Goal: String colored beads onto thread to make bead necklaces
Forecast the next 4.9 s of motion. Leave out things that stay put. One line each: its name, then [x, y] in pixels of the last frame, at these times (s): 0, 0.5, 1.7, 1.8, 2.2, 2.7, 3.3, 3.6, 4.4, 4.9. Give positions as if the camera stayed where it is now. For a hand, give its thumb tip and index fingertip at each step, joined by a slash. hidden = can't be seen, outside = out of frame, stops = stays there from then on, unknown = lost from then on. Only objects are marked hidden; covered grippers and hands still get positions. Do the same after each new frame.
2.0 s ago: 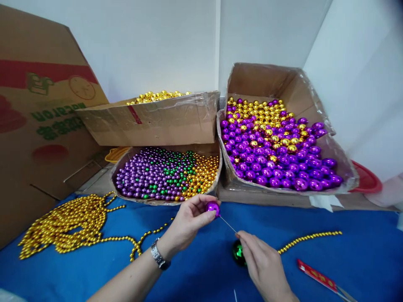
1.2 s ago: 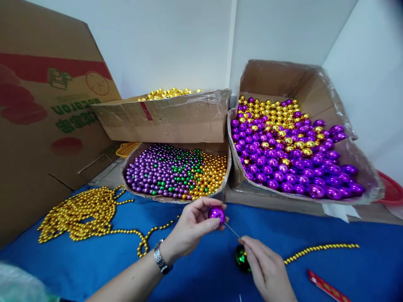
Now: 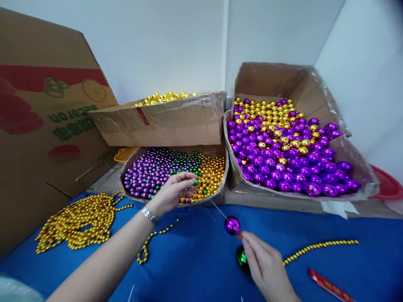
large purple bead: [232, 226] [233, 226] hidden hidden [248, 217] [244, 221] [237, 230] stops
small green bead: [196, 181] [210, 200] hidden hidden [240, 206] [236, 212] [230, 219] [232, 224] [231, 221] [230, 221]
large gold bead: hidden hidden [270, 129] [261, 136] [228, 180] [227, 197] [221, 205] [223, 214] [222, 210] [219, 210]
small purple bead: hidden hidden hidden hidden hidden hidden hidden hidden [197, 181] [207, 195]
long threading needle: [224, 215] [225, 216] hidden hidden [237, 201] [233, 208] [227, 215] [229, 220] [226, 216] [226, 217]
left hand: [195, 182]/[197, 180] [210, 200]/[214, 194] [273, 135]/[272, 131] [265, 138]/[266, 132] [225, 177]/[227, 171] [231, 202]/[227, 188] [224, 211]/[219, 195] [225, 219]/[222, 199] [198, 182]/[202, 180] [205, 195]/[208, 193]

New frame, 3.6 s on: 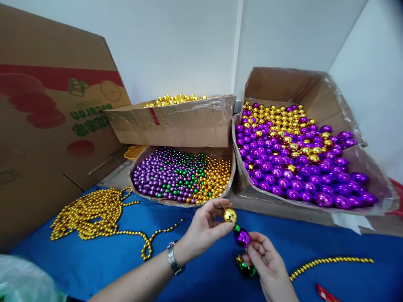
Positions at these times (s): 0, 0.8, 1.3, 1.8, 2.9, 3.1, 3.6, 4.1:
large purple bead: [242, 237] [244, 235] [244, 235] [246, 235] [244, 235] [244, 235] [241, 229] hidden
small purple bead: hidden [206, 182] [216, 197] [215, 199] [214, 201] [217, 205] [236, 216] hidden
long threading needle: [234, 224] [231, 219] [232, 220] [232, 221] [231, 223] [231, 222] [229, 208] [222, 184]
partly strung bead necklace: [293, 276] [293, 276] [293, 276] [293, 276] [293, 276] [293, 276] [293, 276] [302, 267]
left hand: [231, 222]/[229, 202] [205, 183]/[209, 181] [212, 197]/[214, 194] [211, 197]/[218, 193] [210, 198]/[219, 198] [213, 200]/[219, 197] [227, 203]/[228, 205] [226, 180]/[225, 182]
right hand: [251, 245]/[249, 237] [253, 244]/[251, 237] [255, 244]/[253, 237] [256, 244]/[254, 237] [255, 245]/[252, 239] [255, 245]/[254, 240] [255, 232]/[246, 221] [241, 220]/[235, 215]

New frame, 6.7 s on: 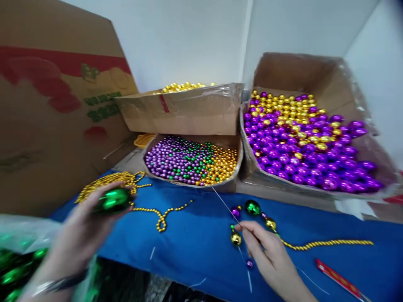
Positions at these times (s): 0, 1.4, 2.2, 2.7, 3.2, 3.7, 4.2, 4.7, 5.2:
large green bead: hidden [219, 210] [219, 217] [244, 226] [253, 225] [249, 220] [244, 210] [247, 214] [273, 240]
small gold bead: hidden hidden hidden hidden hidden hidden [220, 179] [228, 187] [268, 228]
long threading needle: [226, 206] [232, 230] [234, 237] [234, 211] [242, 211] [240, 209] [233, 200] [235, 203] [269, 236]
right hand: [245, 234]/[236, 229] [248, 250]/[239, 241] [248, 253]/[239, 245] [259, 251]/[251, 242] [266, 252]/[260, 241] [263, 245]/[256, 238] [259, 235]/[252, 230] [263, 238]/[255, 231] [285, 254]/[278, 255]

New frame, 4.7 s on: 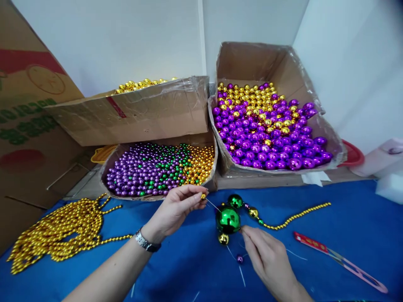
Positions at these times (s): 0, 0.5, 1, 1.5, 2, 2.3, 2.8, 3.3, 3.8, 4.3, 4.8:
large green bead: [228, 221] [255, 237] [266, 239] [284, 264] [240, 232] [222, 220] stops
small gold bead: [203, 196] [248, 228] [268, 246] [290, 265] [252, 237] [236, 225] stops
large purple bead: hidden hidden hidden hidden hidden hidden hidden [266, 169] [265, 189] [257, 197] [273, 218]
long threading needle: [217, 208] [253, 233] [269, 219] [321, 210] [364, 203] [388, 200] [341, 207] [278, 202] [275, 211] [267, 216] [261, 204]
left hand: [202, 196]/[206, 191] [249, 225]/[250, 226] [274, 219]/[272, 219] [299, 283]/[299, 263] [236, 230]/[240, 225] [266, 166]/[267, 164] [258, 151]/[263, 148] [266, 167]/[261, 160] [273, 195]/[260, 178] [265, 207]/[250, 186] [202, 171]/[204, 168]
right hand: [248, 239]/[240, 233] [270, 246]/[265, 248] [270, 235]/[260, 223] [325, 237]/[306, 229] outside [375, 230]/[354, 218] [338, 234]/[323, 223] [302, 237]/[292, 224] [295, 237]/[285, 225] [286, 236]/[276, 226] [286, 241]/[280, 229]

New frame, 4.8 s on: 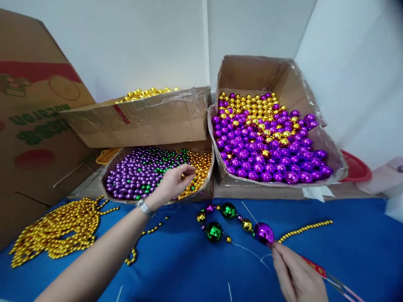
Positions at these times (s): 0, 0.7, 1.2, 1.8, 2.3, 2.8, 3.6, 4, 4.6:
large purple bead: [264, 233] [249, 237] [244, 231] [246, 227] [264, 223] [273, 218] [265, 226] [264, 230] [254, 240]
small green bead: hidden hidden [217, 194] [228, 201] [257, 211] [264, 207] [254, 214] [252, 218] [244, 229]
large gold bead: hidden hidden hidden hidden hidden hidden [230, 191] [228, 197] [232, 216]
long threading needle: [253, 217] [239, 224] [233, 218] [237, 216] [251, 204] [259, 199] [246, 207] [244, 209] [240, 224]
left hand: [195, 180]/[198, 176] [187, 181]/[190, 180] [215, 192]/[219, 192] [229, 201]/[230, 195] [268, 153]/[269, 150] [269, 147]/[272, 143] [234, 194]/[235, 182] [232, 201]/[233, 189] [240, 226]/[235, 206]
right hand: [275, 261]/[269, 247] [263, 260]/[255, 248] [260, 252]/[250, 241] [264, 248]/[254, 239] [279, 242]/[269, 234] [288, 237]/[279, 228] [281, 246]/[273, 237] [281, 251]/[273, 238] [268, 255]/[257, 248]

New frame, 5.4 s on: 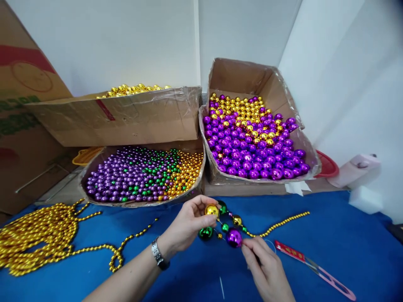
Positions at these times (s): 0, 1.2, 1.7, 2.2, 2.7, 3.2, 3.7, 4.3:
large purple bead: [234, 238] [234, 238] [232, 237] [226, 238] [224, 234] [227, 235] [228, 236] [234, 242]
small green bead: [225, 228] [231, 229] [228, 227] [221, 227] [216, 224] [218, 226] [220, 225] hidden
large gold bead: [212, 213] [225, 218] [222, 215] [214, 216] [208, 213] [209, 214] [211, 214] [237, 233]
small purple bead: hidden hidden hidden hidden [188, 187] [199, 197] [205, 204] hidden
long threading needle: [221, 223] [229, 226] [226, 223] [219, 224] [214, 220] [215, 222] [217, 222] [245, 222]
left hand: [219, 219]/[216, 205] [160, 185]/[163, 183] [144, 194]/[150, 193] [156, 188]/[157, 188] [188, 187]/[190, 187] [198, 195]/[200, 197] [206, 204]/[203, 202] [245, 216]/[248, 220]
right hand: [247, 248]/[239, 247] [236, 247]/[231, 251] [235, 246]/[233, 254] [232, 246]/[231, 256] [232, 246]/[227, 249] [236, 248]/[233, 254] [238, 248]/[234, 250] [252, 239]/[243, 225]

